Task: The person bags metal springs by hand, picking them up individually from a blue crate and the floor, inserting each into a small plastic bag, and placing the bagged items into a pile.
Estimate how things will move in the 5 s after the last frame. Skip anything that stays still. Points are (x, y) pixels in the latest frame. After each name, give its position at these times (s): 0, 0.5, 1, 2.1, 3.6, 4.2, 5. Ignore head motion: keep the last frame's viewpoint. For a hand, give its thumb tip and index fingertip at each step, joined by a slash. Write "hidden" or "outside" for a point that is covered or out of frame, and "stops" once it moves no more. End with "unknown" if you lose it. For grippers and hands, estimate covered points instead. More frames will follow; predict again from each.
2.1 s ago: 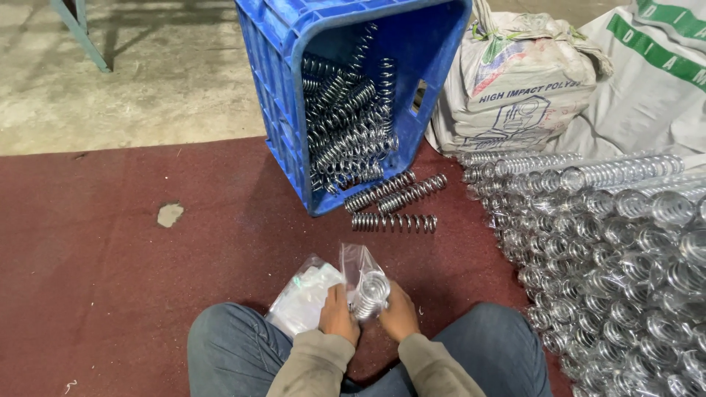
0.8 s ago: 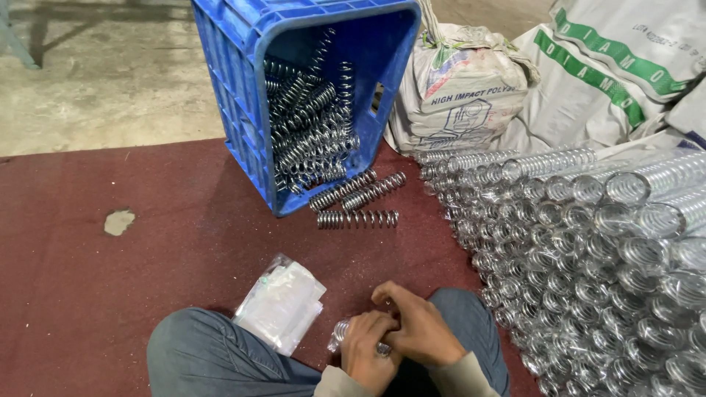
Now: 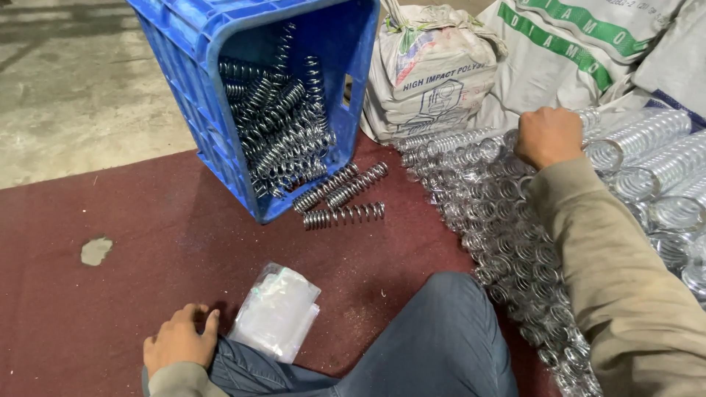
metal coil spring: (344, 215) (327, 229) (311, 281) (335, 276) stops
small clear plastic bag: hidden hidden hidden (225, 277) (364, 344) (347, 357) (340, 289)
left hand: (216, 312)/(205, 317) (203, 330)/(188, 333) (240, 303)/(231, 294) (209, 295)/(203, 292) (376, 324)/(369, 310) (316, 320)/(345, 341) (321, 267)/(325, 278)
right hand: (529, 139)/(534, 140) (349, 233)/(353, 200) (350, 295)/(338, 275) (332, 307)/(349, 271) (371, 306)/(367, 311) (356, 308)/(361, 325) (347, 269)/(347, 271)

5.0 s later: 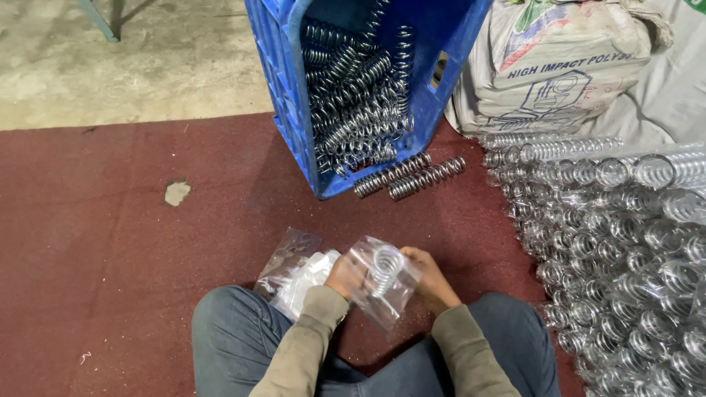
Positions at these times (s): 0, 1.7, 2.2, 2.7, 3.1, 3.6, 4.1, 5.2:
metal coil spring: (384, 269) (407, 324) (642, 118) (607, 184) hidden hidden hidden hidden
small clear plastic bag: (381, 281) (399, 325) (642, 118) (607, 184) hidden hidden hidden hidden
metal coil spring: (427, 178) (427, 178) (427, 178) (430, 209) (442, 231) (406, 287) (442, 288) (429, 290)
small clear plastic bag: (287, 258) (287, 258) (287, 258) (287, 258) (287, 258) (287, 277) (318, 272) hidden
left hand: (366, 253)/(367, 266) (444, 332)/(418, 296) unknown
right hand: (392, 263)/(391, 265) (419, 316)/(392, 302) (593, 157)/(594, 137) (466, 219)/(459, 195) (440, 238)/(431, 220) (431, 267)/(420, 261) (462, 263)/(475, 260) (427, 319)/(421, 325)

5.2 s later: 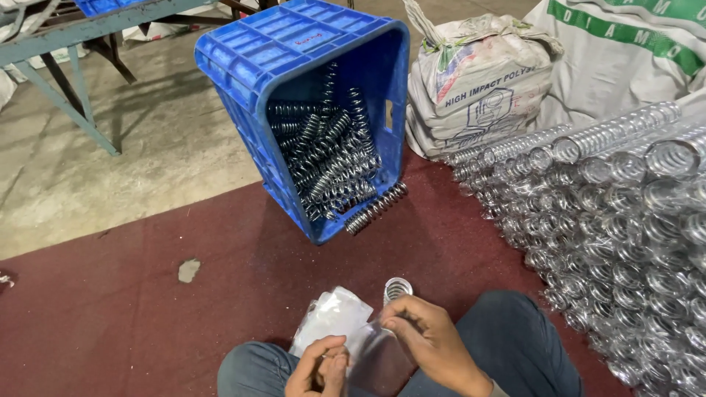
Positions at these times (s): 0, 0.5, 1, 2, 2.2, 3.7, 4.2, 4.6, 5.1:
metal coil spring: (396, 296) (396, 296) (396, 296) (392, 299) (388, 285) (541, 98) (531, 160) hidden hidden
small clear plastic bag: (375, 355) (376, 323) (394, 300) (381, 287) (374, 269) (539, 97) (524, 157) hidden hidden
metal coil spring: (376, 208) (376, 208) (376, 208) (376, 208) (376, 208) (376, 208) (376, 208) (380, 230) (365, 250)
left hand: (343, 355)/(341, 340) (400, 351)/(398, 340) (369, 305)/(375, 314) (396, 330)/(382, 292) (399, 317)/(388, 300) unknown
right hand: (385, 318)/(382, 325) (402, 334)/(408, 338) (398, 300)/(398, 307) (405, 323)/(396, 317) (391, 333)/(387, 308) (504, 144)/(511, 112) (494, 171)/(500, 164) (412, 216)/(424, 211) (387, 248)/(398, 246)

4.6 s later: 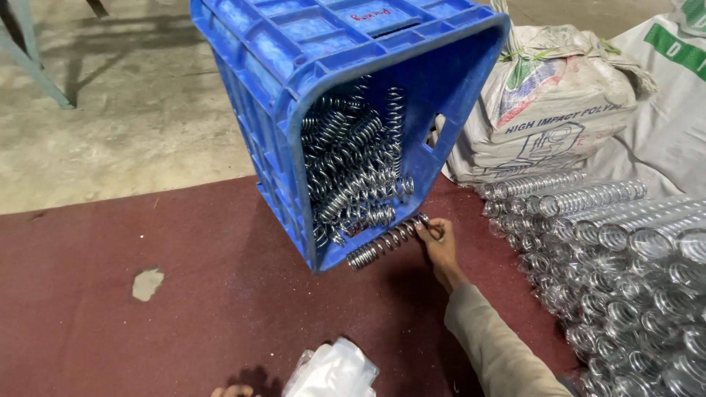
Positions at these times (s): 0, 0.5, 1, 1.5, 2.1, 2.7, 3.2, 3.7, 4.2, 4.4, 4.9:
metal coil spring: (388, 240) (366, 262) (369, 304) (369, 298) stops
small clear plastic bag: hidden hidden (277, 289) (312, 351) (329, 377) (360, 375) (364, 372) (362, 379) (381, 325) (369, 304) (371, 299)
right hand: (418, 225)/(431, 222) (390, 258)/(402, 257) (367, 313)/(379, 310) (333, 313)/(333, 316) (354, 324)/(349, 317) (391, 334)/(386, 327) (374, 358)/(383, 357) (376, 348)/(372, 352) (390, 277)/(385, 284) (384, 301)/(380, 296) (389, 316)/(377, 301)

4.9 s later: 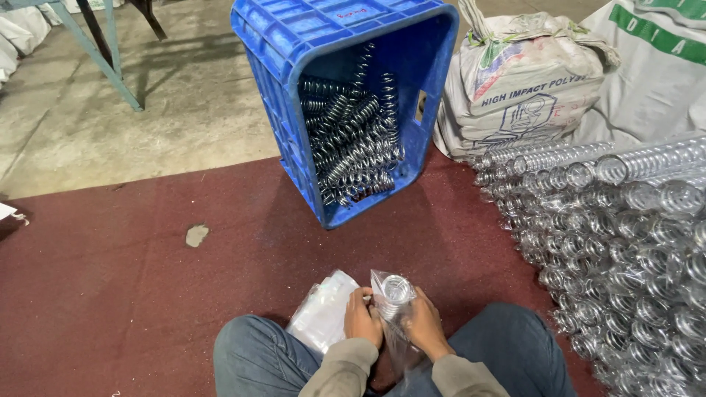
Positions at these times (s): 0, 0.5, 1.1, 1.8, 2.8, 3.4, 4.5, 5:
metal coil spring: (393, 298) (397, 297) (386, 316) (381, 311) (406, 336) (413, 343) (587, 153) (592, 175)
small clear plastic bag: (393, 300) (396, 297) (386, 309) (381, 311) (406, 336) (409, 341) (587, 153) (592, 175)
small clear plastic bag: hidden hidden (408, 322) (397, 394) hidden hidden (377, 366) (377, 366)
left hand: (369, 311)/(372, 296) (396, 318)/(390, 292) (398, 341)/(368, 299) (407, 295)/(396, 302) (418, 335)/(423, 326) (414, 378)/(402, 323) (263, 336)/(262, 341) (263, 333)/(261, 337)
right hand: (410, 318)/(398, 303) (397, 324)/(395, 318) (386, 315)/(387, 302) outside/(407, 354) (416, 328)/(405, 304) (422, 342)/(403, 324) (562, 175)/(566, 169) (557, 172)/(553, 167)

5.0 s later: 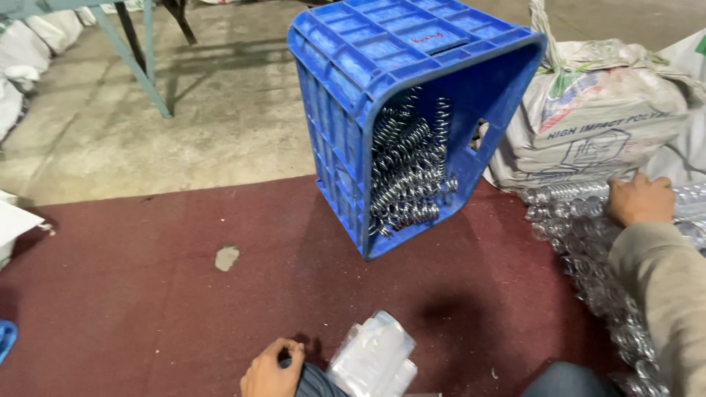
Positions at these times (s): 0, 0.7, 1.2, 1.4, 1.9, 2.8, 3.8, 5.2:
small clear plastic bag: (422, 394) (422, 394) (422, 394) (422, 394) (422, 394) hidden (417, 382) (396, 379)
metal coil spring: hidden hidden hidden hidden hidden (494, 349) (448, 345) (463, 343)
blue plastic crate: (408, 127) (408, 127) (413, 120) (414, 123) (465, 117) (443, 112) (450, 156) (450, 156)
heap of bare metal springs: (409, 174) (409, 174) (409, 174) (409, 174) (443, 197) (436, 246) (454, 246) (454, 246)
left hand: (301, 348)/(297, 352) (303, 338)/(298, 350) (297, 333)/(292, 343) (300, 332)/(295, 341) (316, 324)/(312, 312) (476, 365)/(496, 320) (414, 380)/(380, 373) (402, 359)/(381, 329)
right hand: (616, 193)/(609, 187) (522, 138)/(538, 107) (419, 53)/(424, 63) (411, 54)/(423, 66) (471, 120)/(476, 126) (431, 79)/(427, 53) (465, 363)/(470, 351) (454, 353)/(458, 314)

